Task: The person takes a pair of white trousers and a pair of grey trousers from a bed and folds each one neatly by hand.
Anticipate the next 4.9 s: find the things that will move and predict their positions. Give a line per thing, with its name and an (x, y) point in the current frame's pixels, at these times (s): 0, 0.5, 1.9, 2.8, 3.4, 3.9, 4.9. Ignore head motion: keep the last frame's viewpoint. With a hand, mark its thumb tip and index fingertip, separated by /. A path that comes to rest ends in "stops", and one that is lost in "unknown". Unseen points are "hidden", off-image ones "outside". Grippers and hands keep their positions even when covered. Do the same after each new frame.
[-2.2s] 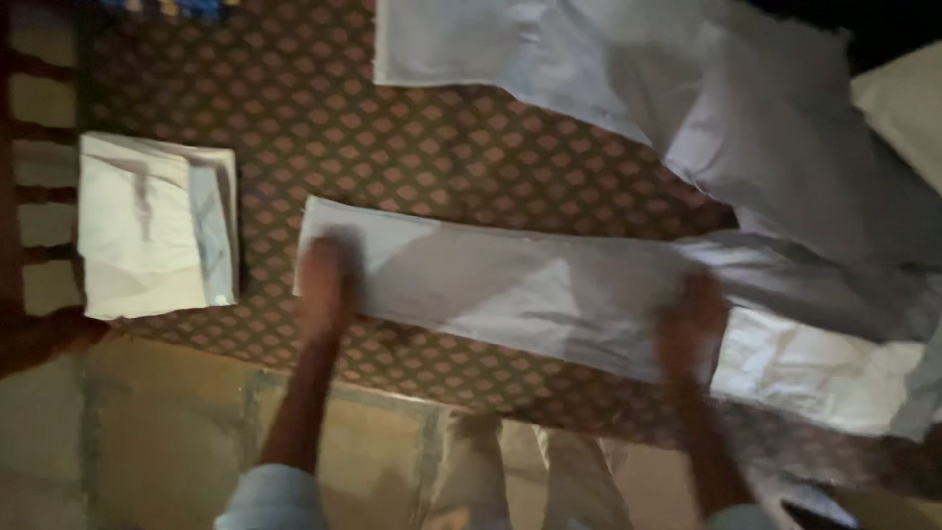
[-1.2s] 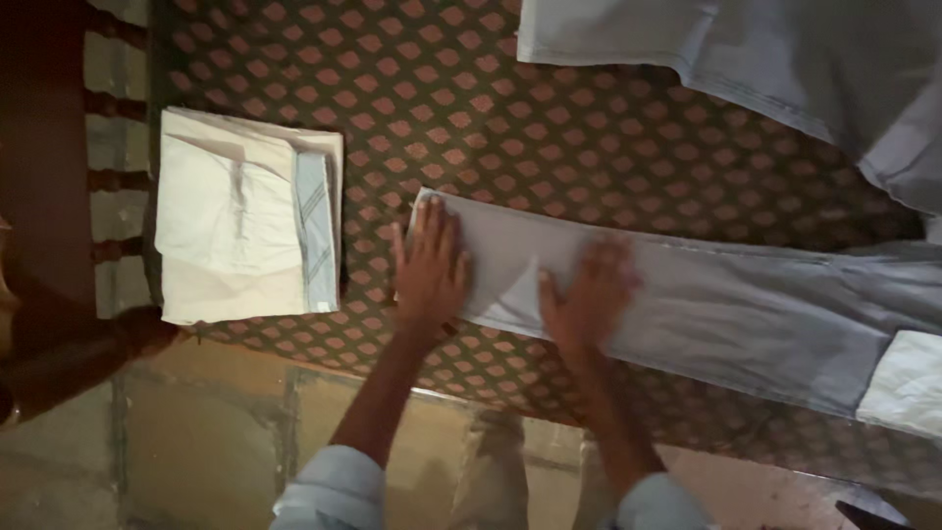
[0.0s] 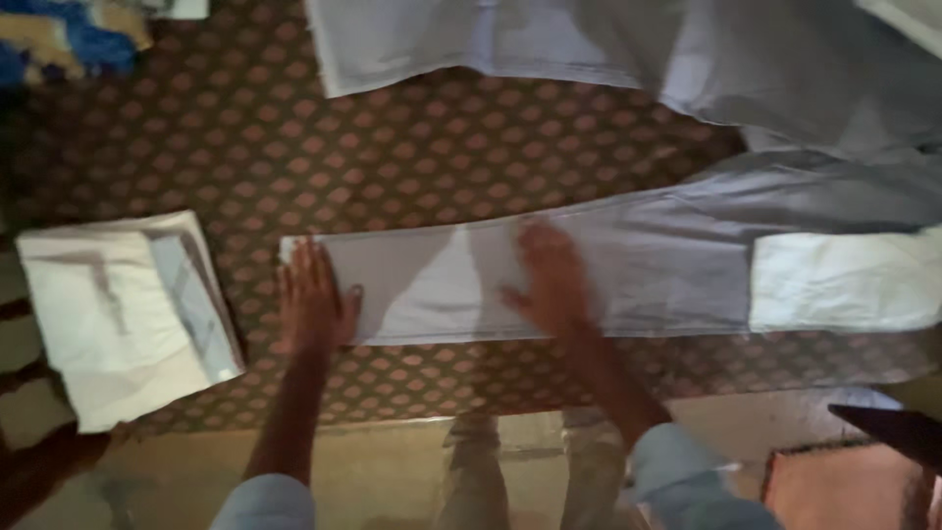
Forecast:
grey trousers: (692, 228) (692, 228) (692, 228) (692, 228) (717, 244) (666, 301) (664, 288)
left hand: (359, 288)/(315, 244) (348, 287)/(307, 240) (762, 336)/(777, 282) (790, 240)/(790, 230) (710, 116)/(708, 93) (714, 367)/(735, 352) (806, 270)/(750, 216)
right hand: (503, 293)/(523, 234) (661, 259)/(719, 205) (821, 330)/(871, 278) outside outside outside outside

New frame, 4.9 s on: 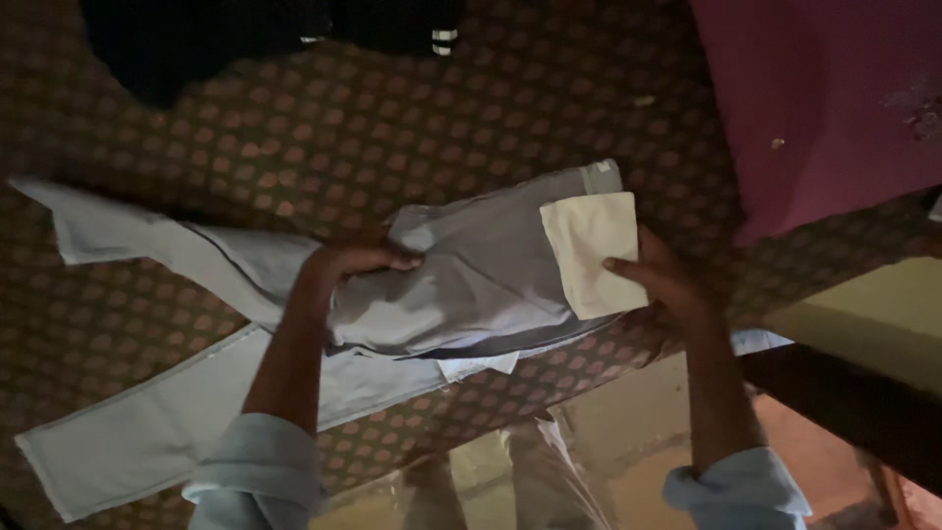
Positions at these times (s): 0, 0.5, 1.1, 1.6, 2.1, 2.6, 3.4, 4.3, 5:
grey trousers: (375, 309) (379, 322) (405, 305) (396, 289) (398, 291) (399, 288) (397, 275) (400, 255) (396, 287)
left hand: (421, 265)/(398, 221) (317, 403)/(314, 360) (231, 365)/(238, 332) (231, 355)/(234, 345) (230, 354)/(213, 342) (197, 345)/(218, 332) outside/(4, 486) (35, 420)/(13, 424) outside
right hand: (609, 264)/(607, 229) (616, 248)/(612, 224) (639, 218)/(658, 192) (337, 339)/(340, 325) (334, 374)/(327, 366) (319, 391)/(311, 387) (370, 373)/(352, 358) (307, 287)/(326, 239) (226, 388)/(204, 340)

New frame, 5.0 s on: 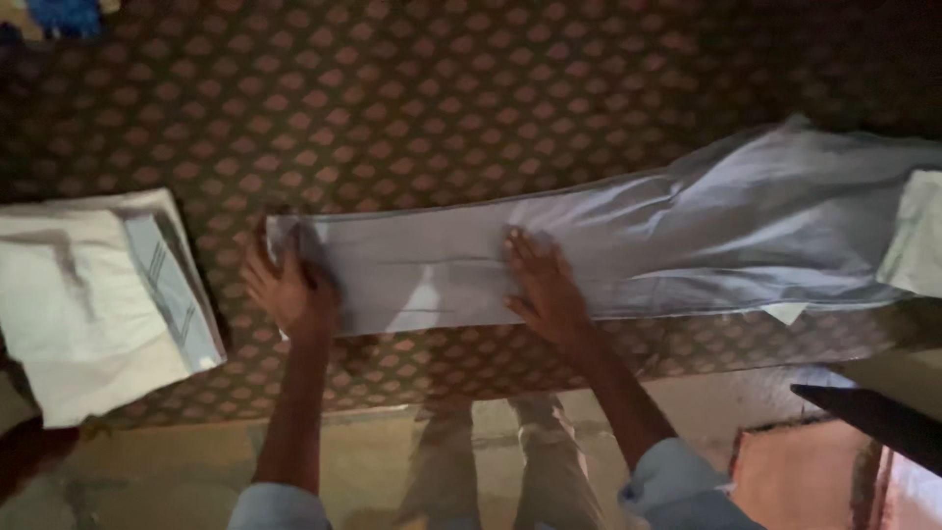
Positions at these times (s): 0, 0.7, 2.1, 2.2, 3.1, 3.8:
grey trousers: (640, 247) (640, 247) (636, 269) (634, 269) (637, 268) (643, 271)
left hand: (303, 267)/(292, 228) (662, 223)/(660, 207) (648, 338)/(651, 328) (646, 339)/(648, 330) (642, 353)/(647, 337) (660, 353)/(648, 343)
right hand: (511, 302)/(520, 249) (744, 249)/(764, 204) (660, 266)/(669, 217) (657, 267)/(667, 219) (657, 241)/(661, 233) (673, 222)/(682, 195)

